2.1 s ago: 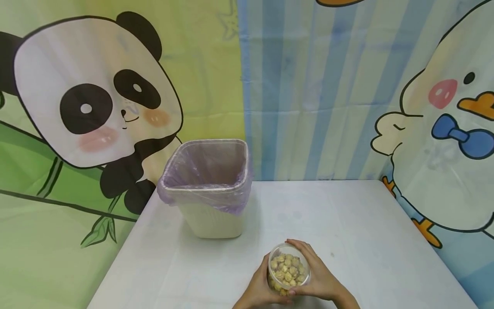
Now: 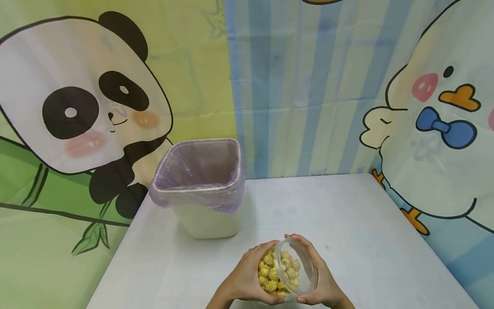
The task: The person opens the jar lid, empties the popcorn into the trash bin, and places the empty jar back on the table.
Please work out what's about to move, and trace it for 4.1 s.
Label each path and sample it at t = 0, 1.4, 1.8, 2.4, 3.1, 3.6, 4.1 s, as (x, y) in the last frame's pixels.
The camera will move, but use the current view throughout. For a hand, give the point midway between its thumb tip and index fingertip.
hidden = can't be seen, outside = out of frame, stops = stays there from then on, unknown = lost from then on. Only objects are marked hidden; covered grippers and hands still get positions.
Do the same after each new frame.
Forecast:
clear plastic jar: (280, 273) (275, 278) (276, 280) (275, 286) (273, 263) (273, 267) (272, 284)
clear round jar lid: (296, 266) (289, 268) (289, 271) (287, 277) (286, 257) (286, 259) (285, 273)
yellow popcorn: (279, 273) (272, 279) (274, 280) (274, 286) (269, 264) (271, 268) (272, 285)
left hand: (280, 272) (271, 279) (274, 280) (271, 285) (269, 265) (271, 269) (269, 284)
right hand: (292, 262) (283, 264) (285, 268) (285, 271) (286, 258) (282, 258) (283, 267)

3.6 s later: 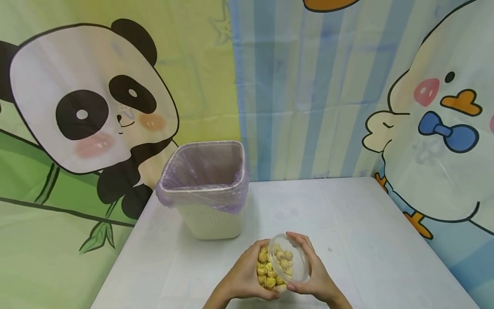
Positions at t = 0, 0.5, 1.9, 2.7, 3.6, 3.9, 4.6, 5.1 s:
clear plastic jar: (276, 266) (276, 282) (275, 272) (274, 271) (275, 283) (273, 274) (273, 272) (273, 282)
clear round jar lid: (289, 258) (289, 272) (289, 264) (286, 262) (285, 275) (284, 268) (285, 264) (284, 274)
yellow popcorn: (274, 267) (275, 284) (273, 272) (271, 271) (273, 283) (271, 275) (271, 272) (272, 283)
left hand: (275, 269) (272, 283) (273, 274) (271, 272) (271, 284) (270, 276) (270, 274) (267, 281)
right hand: (285, 258) (286, 266) (286, 262) (289, 260) (287, 269) (291, 265) (282, 264) (283, 272)

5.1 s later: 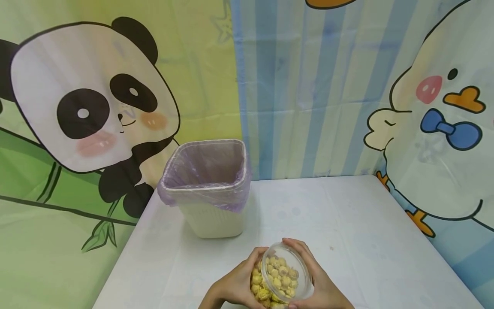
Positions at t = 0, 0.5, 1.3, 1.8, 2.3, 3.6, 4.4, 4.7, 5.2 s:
clear plastic jar: (276, 280) (275, 285) (274, 287) (272, 285) (269, 283) (270, 283) (270, 283) (270, 282) (264, 278)
clear round jar lid: (286, 272) (286, 279) (286, 283) (301, 265) (325, 244) (338, 249) stops
yellow popcorn: (274, 282) (273, 287) (272, 290) (270, 288) (266, 286) (267, 286) (268, 287) (267, 285) (262, 282)
left hand: (269, 280) (267, 287) (266, 290) (264, 286) (261, 283) (261, 284) (262, 285) (261, 283) (256, 279)
right hand: (286, 270) (284, 274) (285, 277) (299, 263) (324, 243) (341, 248) stops

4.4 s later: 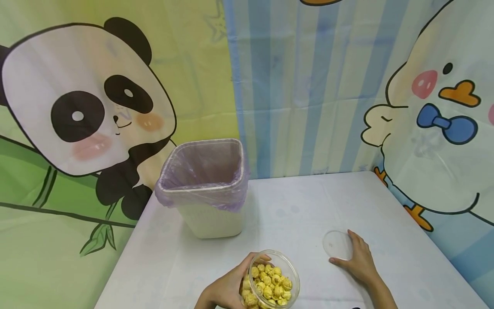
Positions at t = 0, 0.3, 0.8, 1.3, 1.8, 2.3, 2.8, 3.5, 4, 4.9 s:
clear plastic jar: (269, 282) (269, 281) (264, 277) (253, 277) (250, 276) (239, 274) (207, 259) (138, 190) (150, 149) (172, 147)
yellow popcorn: (267, 286) (266, 284) (261, 281) (251, 281) (248, 280) (237, 278) (205, 263) (138, 195) (149, 155) (177, 149)
left hand: (261, 284) (260, 282) (255, 279) (246, 278) (243, 277) (232, 275) (201, 263) (133, 197) (144, 156) (167, 150)
right hand: (340, 247) (340, 247) (340, 245) (333, 209) (255, 172) (232, 173) stops

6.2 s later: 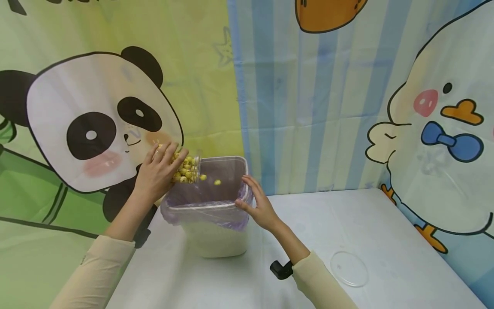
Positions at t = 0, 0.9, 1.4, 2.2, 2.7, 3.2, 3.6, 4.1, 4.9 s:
clear plastic jar: (178, 167) (182, 169) (184, 167) (184, 166) (180, 162) (172, 188) (193, 229) (225, 269) (268, 306)
yellow popcorn: (184, 168) (193, 176) (196, 177) hidden hidden hidden hidden hidden hidden
left hand: (176, 164) (178, 161) (181, 160) (178, 165) (174, 164) (170, 192) (191, 233) (221, 274) outside

